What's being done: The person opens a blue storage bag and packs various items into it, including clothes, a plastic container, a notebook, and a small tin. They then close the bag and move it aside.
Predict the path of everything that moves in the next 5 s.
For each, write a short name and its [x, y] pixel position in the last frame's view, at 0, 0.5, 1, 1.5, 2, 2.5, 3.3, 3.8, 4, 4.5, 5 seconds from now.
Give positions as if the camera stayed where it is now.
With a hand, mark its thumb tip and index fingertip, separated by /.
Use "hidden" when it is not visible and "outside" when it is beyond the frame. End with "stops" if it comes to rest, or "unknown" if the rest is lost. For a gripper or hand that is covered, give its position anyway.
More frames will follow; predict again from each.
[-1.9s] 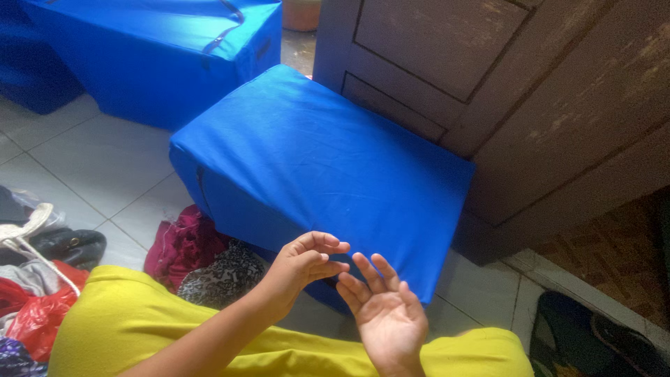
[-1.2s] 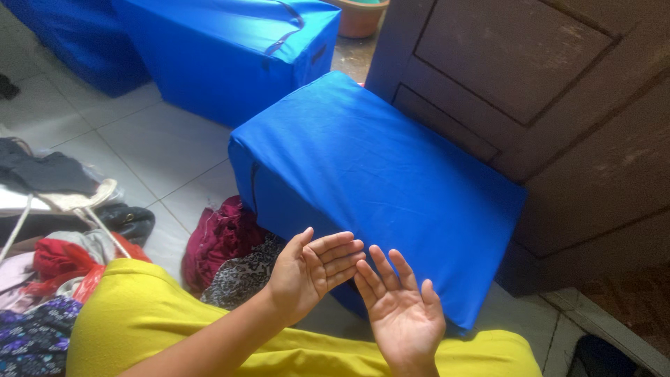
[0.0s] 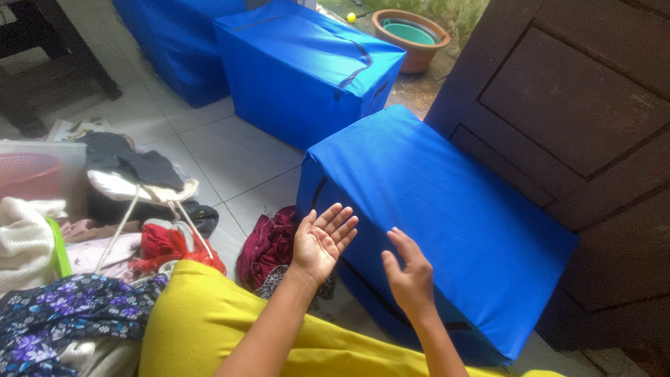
blue zippered storage bag: [427, 232] [427, 232] [387, 212] [374, 215] [399, 219] [404, 217] [402, 199] [420, 213] [423, 214] [429, 233] [427, 242]
left hand: [313, 211]/[339, 205] [323, 215]/[338, 211] [333, 247]/[328, 245] [364, 218]/[366, 220] [383, 223]/[364, 201] [385, 230]/[378, 204] [361, 236]/[352, 223] [395, 248]/[395, 243] [430, 283]/[436, 274] [449, 328]/[443, 326] [522, 303]/[524, 270]
right hand: [386, 253]/[392, 232] [389, 221]/[388, 210] [429, 135]/[426, 129] [512, 223]/[505, 212] [470, 346]/[464, 334] [433, 335]/[438, 324] [511, 235]/[530, 243] [477, 300]/[473, 279] [472, 306]/[465, 293] [468, 316]/[472, 317] [539, 270]/[536, 274]

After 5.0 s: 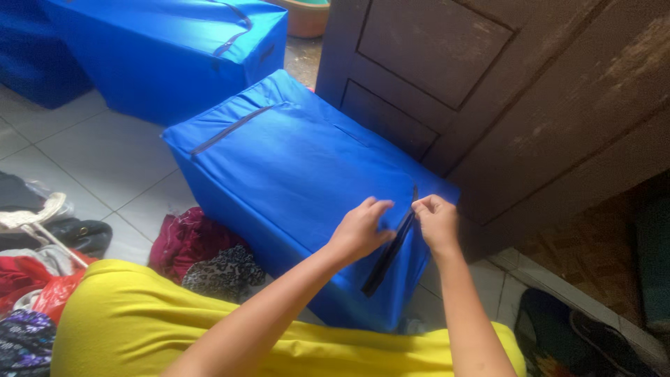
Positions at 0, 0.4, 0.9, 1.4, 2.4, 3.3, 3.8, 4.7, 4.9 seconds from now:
blue zippered storage bag: [312, 199] [313, 194] [304, 188] [297, 185] [284, 184] [276, 188] [288, 193] [252, 169] [252, 169]
left hand: [392, 234]/[391, 205] [416, 212]/[421, 206] [402, 166]/[412, 156] [234, 97]/[233, 88] [166, 140]/[162, 138] [154, 173]/[149, 167] [193, 183]/[198, 183] [127, 197]/[131, 172] [129, 197]/[131, 172]
right hand: [414, 203]/[413, 208] [403, 215]/[420, 208] [413, 238]/[411, 222] [431, 209]/[425, 200] [233, 140]/[240, 143] [192, 285]/[188, 260] [294, 236]/[300, 233] [192, 267]/[165, 246] [201, 278]/[179, 258]

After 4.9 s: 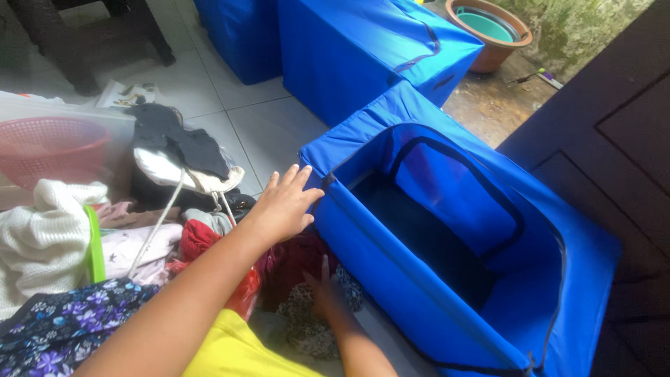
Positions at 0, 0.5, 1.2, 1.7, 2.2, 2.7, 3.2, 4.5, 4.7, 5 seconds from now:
blue zippered storage bag: [455, 239] [455, 239] [477, 253] [419, 228] [438, 224] [393, 211] stops
bundle of maroon and animal-print clothes: [304, 288] [303, 264] [131, 185] [240, 214] [281, 276] [396, 297] [414, 353] stops
dark purple floral garment: [68, 325] [68, 325] [68, 325] [68, 325] [68, 325] [68, 325] [68, 325] [494, 222] [498, 219] [601, 190]
left hand: [312, 220]/[321, 192] [296, 252]/[301, 186] [48, 199]/[24, 150] [208, 204]/[216, 161] [293, 286]/[329, 243] [440, 336]/[449, 291] [292, 289]/[299, 237] [349, 249]/[353, 215] [458, 148]/[466, 110] [559, 180]/[584, 115]
right hand: [321, 306]/[305, 273] [323, 262]/[318, 247] [381, 244]/[385, 245] [315, 233]/[314, 231] [381, 274]/[383, 272] [450, 357]/[458, 286] [387, 315]/[368, 291] [636, 168]/[651, 112] [529, 249]/[605, 129] [613, 126]/[652, 103]

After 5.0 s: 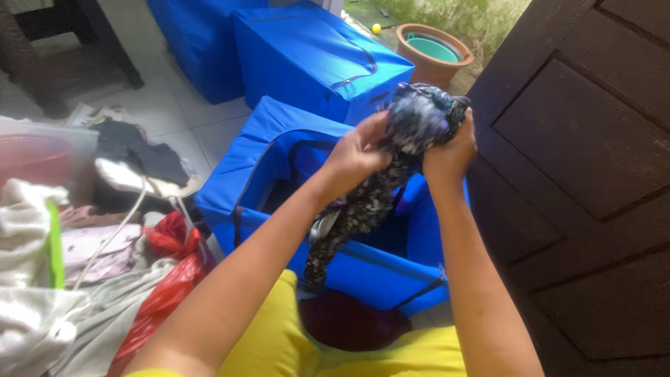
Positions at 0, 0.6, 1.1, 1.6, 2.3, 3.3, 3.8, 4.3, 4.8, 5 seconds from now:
bundle of maroon and animal-print clothes: [351, 319] [351, 319] [351, 319] [351, 319] [352, 340] [486, 218] [370, 212] hidden hidden hidden
dark purple floral garment: [398, 157] [393, 257] [393, 257] [393, 257] hidden hidden hidden hidden hidden hidden
light grey shorts: [105, 314] [105, 314] [105, 314] [105, 314] [105, 314] [105, 314] [105, 314] [105, 314] [131, 291] [117, 300]
left hand: [391, 157]/[402, 114] [376, 241]/[375, 247] [398, 234]/[395, 231] [384, 324]/[391, 322] outside/[356, 330] [482, 194]/[472, 149] [355, 213]/[340, 196] [240, 223]/[241, 204] [135, 295]/[133, 269] [98, 260]/[81, 239]
right hand: [435, 123]/[447, 105] [417, 228]/[408, 228] [426, 254]/[415, 251] [411, 320]/[403, 317] [376, 345]/[375, 347] [416, 272]/[473, 257] [402, 235]/[398, 223] [264, 224]/[264, 206] [149, 287]/[143, 270] [136, 293]/[131, 274]

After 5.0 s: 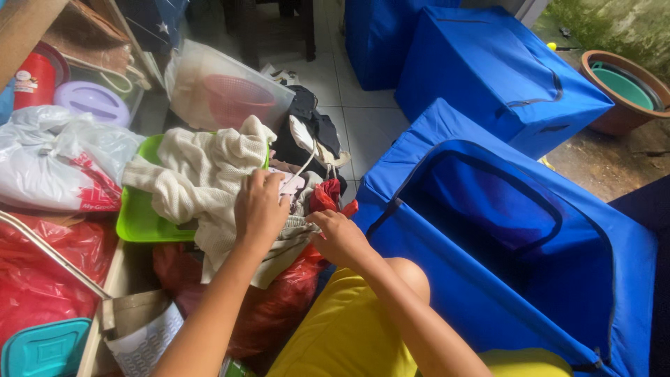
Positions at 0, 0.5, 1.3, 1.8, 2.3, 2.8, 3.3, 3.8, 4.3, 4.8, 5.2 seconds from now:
white knit sweater: [204, 178] [204, 178] [204, 178] [207, 184] [280, 183] [506, 152] [468, 195] [437, 230] [437, 230] [437, 230] hidden
green-rimmed plastic lid: [162, 207] [162, 207] [162, 207] [162, 207] [162, 207] [162, 207] [254, 159] [365, 125] [366, 134] stops
light grey shorts: [285, 236] [279, 248] [279, 248] [279, 248] [279, 248] [279, 248] [279, 248] [278, 245] [278, 246] [277, 241] [318, 198]
white handbag strap: [301, 168] [301, 168] [301, 168] [301, 168] [301, 168] [301, 168] [301, 168] [301, 168] [301, 168] [260, 166] [245, 189]
left hand: [287, 199]/[280, 178] [445, 234]/[453, 214] [450, 208]/[455, 196] [229, 194]/[215, 183] [289, 164]/[262, 120] [302, 215]/[288, 177] [302, 208]/[301, 199] [285, 220]/[273, 201] [280, 252]/[257, 232] [246, 189]/[255, 193] [247, 241]/[238, 218]
right hand: [310, 237]/[307, 220] [469, 209]/[468, 199] [460, 237]/[460, 223] [297, 216]/[295, 199] [291, 168]/[290, 138] [517, 147]/[561, 114] [341, 187]/[331, 176] [383, 168]/[396, 158] [308, 217]/[303, 193] [301, 240]/[297, 218] [365, 178]/[366, 164]

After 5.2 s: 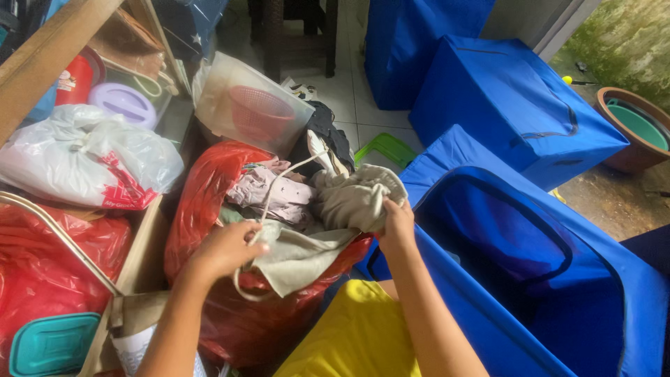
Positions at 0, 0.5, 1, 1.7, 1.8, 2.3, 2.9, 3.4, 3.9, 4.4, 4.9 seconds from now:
light grey shorts: [335, 215] [347, 208] [378, 190] [515, 249] [479, 242] hidden hidden hidden hidden hidden hidden
white handbag strap: [268, 199] [268, 220] [268, 220] [268, 220] [268, 220] [312, 189] [267, 186] [325, 209] [389, 108] [340, 153] [340, 153]
red plastic bag of clothes: [256, 251] [256, 251] [256, 251] [256, 251] [256, 251] [256, 251] [256, 251] [256, 251] [256, 251] [258, 246] [261, 235]
left hand: [264, 249]/[258, 226] [349, 246]/[316, 187] [349, 150]/[355, 138] [537, 217]/[536, 204] [497, 203]/[478, 185] [320, 227]/[322, 210] [235, 206]/[250, 188] [302, 248]/[314, 236] [264, 236]/[263, 189] [253, 228]/[256, 186] [299, 221]/[278, 191]
right hand: [384, 200]/[385, 186] [407, 170]/[396, 158] [421, 212]/[478, 174] [518, 251]/[544, 240] [494, 243]/[484, 237] [398, 220]/[404, 211] [252, 238]/[288, 192] [323, 219]/[317, 202] [389, 118]/[420, 95] [335, 254]/[334, 244] [372, 232]/[381, 241]

